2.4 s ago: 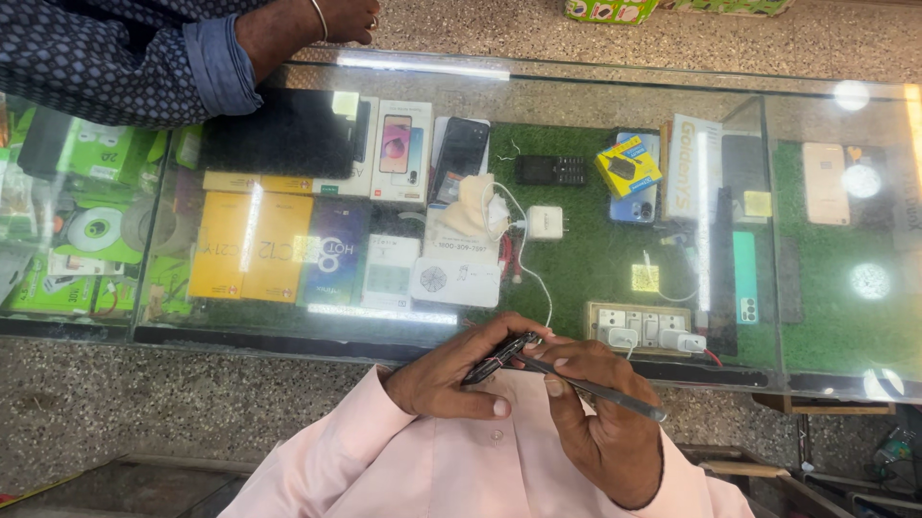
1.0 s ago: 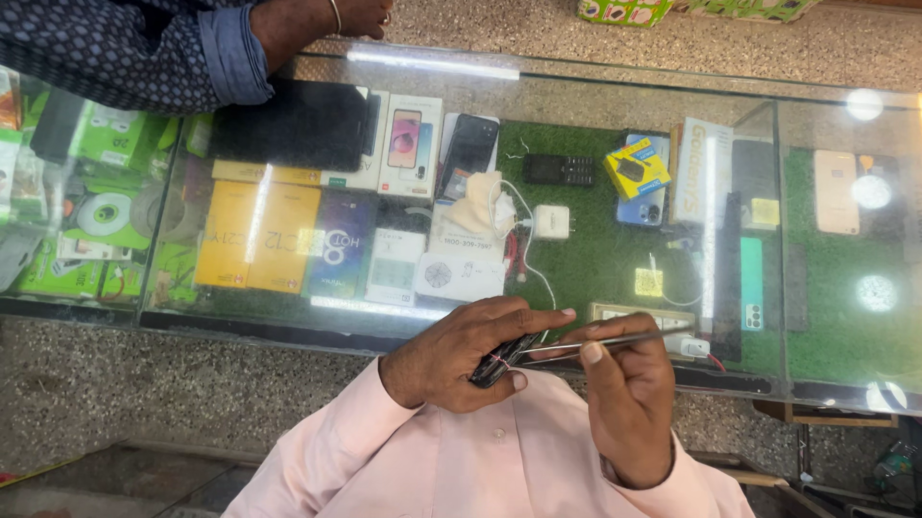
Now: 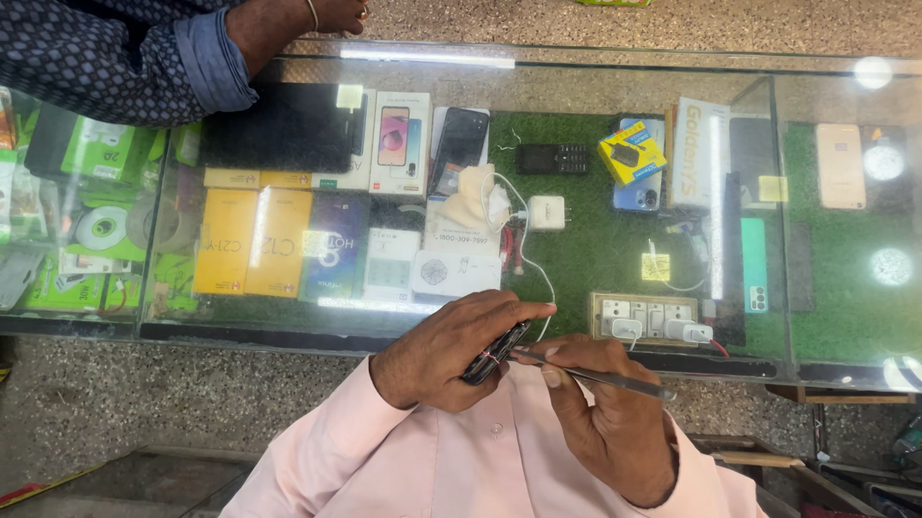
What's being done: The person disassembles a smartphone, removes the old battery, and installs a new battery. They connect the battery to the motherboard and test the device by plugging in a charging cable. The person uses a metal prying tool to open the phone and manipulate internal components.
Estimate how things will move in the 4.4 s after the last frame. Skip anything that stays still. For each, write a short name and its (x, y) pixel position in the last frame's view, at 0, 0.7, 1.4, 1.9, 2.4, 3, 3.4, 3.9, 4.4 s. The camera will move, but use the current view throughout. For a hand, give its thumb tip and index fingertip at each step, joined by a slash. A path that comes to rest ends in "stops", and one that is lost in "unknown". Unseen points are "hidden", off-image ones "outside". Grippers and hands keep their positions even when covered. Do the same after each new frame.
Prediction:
opened black smartphone: (493, 353) (488, 356) (487, 354) (482, 330) (458, 262) (434, 211) (436, 211) (435, 195) (433, 194)
metal tweezers-like prying tool: (595, 374) (595, 355) (590, 337) (567, 303) (537, 232) (522, 192) (524, 197) (527, 178) (527, 178)
left hand: (488, 376)/(548, 301) (489, 371)/(553, 309) (480, 370)/(549, 313) (473, 352)/(534, 291) (455, 284)/(502, 225) (462, 233)/(494, 187) (468, 233)/(499, 195) (476, 216)/(498, 180) (467, 224)/(492, 184)
right hand: (547, 368)/(556, 353) (552, 360)/(549, 345) (553, 351)/(547, 341) (543, 313)/(537, 308) (517, 244)/(509, 238) (510, 204)/(500, 203) (512, 209)/(504, 207) (516, 191)/(508, 191) (517, 190)/(510, 192)

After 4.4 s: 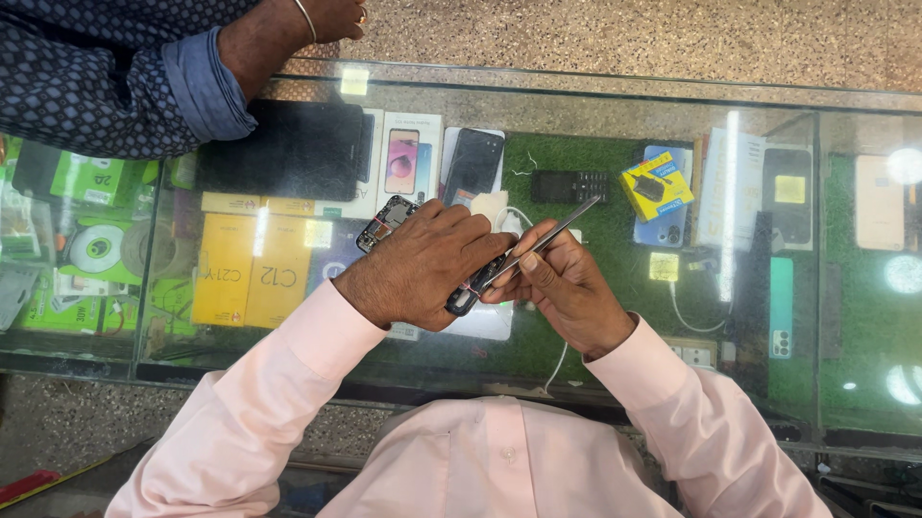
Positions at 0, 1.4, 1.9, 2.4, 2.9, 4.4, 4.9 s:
opened black smartphone: (436, 256) (473, 305) (471, 309) (464, 318) (452, 309) (444, 275) (442, 272)
metal tweezers-like prying tool: (542, 240) (571, 342) (584, 311) (574, 294) (567, 291) (567, 281) (567, 281)
left hand: (473, 289)/(502, 247) (470, 330)/(531, 267) (470, 337)/(530, 272) (464, 352)/(531, 292) (476, 345)/(527, 292) (472, 326)/(527, 277) (465, 326)/(525, 274)
right hand: (530, 256)/(523, 254) (525, 326)/(530, 315) (532, 321)/(532, 307) (536, 317)/(529, 308) (535, 314)/(527, 307) (542, 299)/(534, 294) (543, 298)/(533, 293)

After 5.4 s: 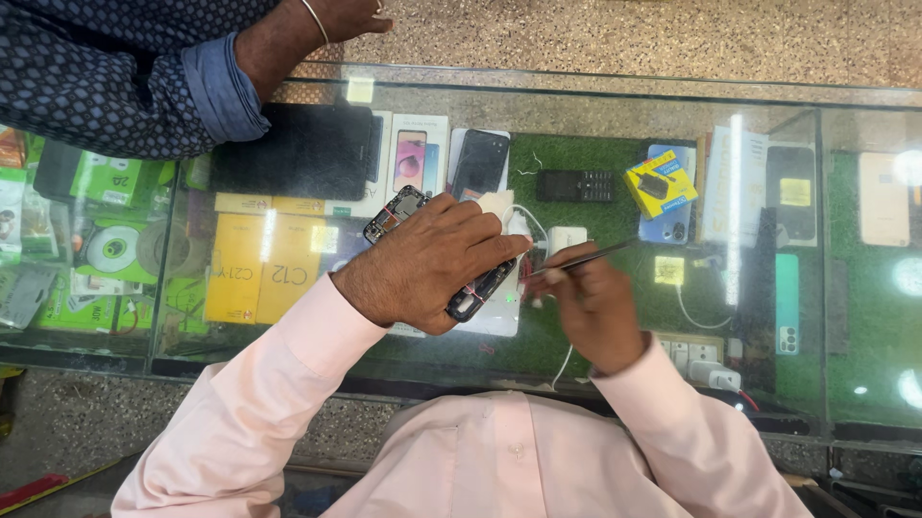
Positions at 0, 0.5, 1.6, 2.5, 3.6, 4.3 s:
opened black smartphone: (441, 253) (440, 253) (476, 295) (460, 283) (452, 276) (473, 299)
metal tweezers-like prying tool: (583, 258) (554, 294) (599, 297) (586, 294) (584, 317) (596, 313)
left hand: (464, 298)/(523, 243) (469, 295)/(527, 241) (489, 328)/(543, 272) (466, 342)/(542, 290) (474, 313)/(531, 263) (473, 323)/(538, 265)
right hand: (549, 276)/(545, 273) (547, 290)/(542, 282) (553, 313)/(551, 303) (551, 315)/(542, 312) (550, 314)/(548, 308) (555, 316)/(553, 306)

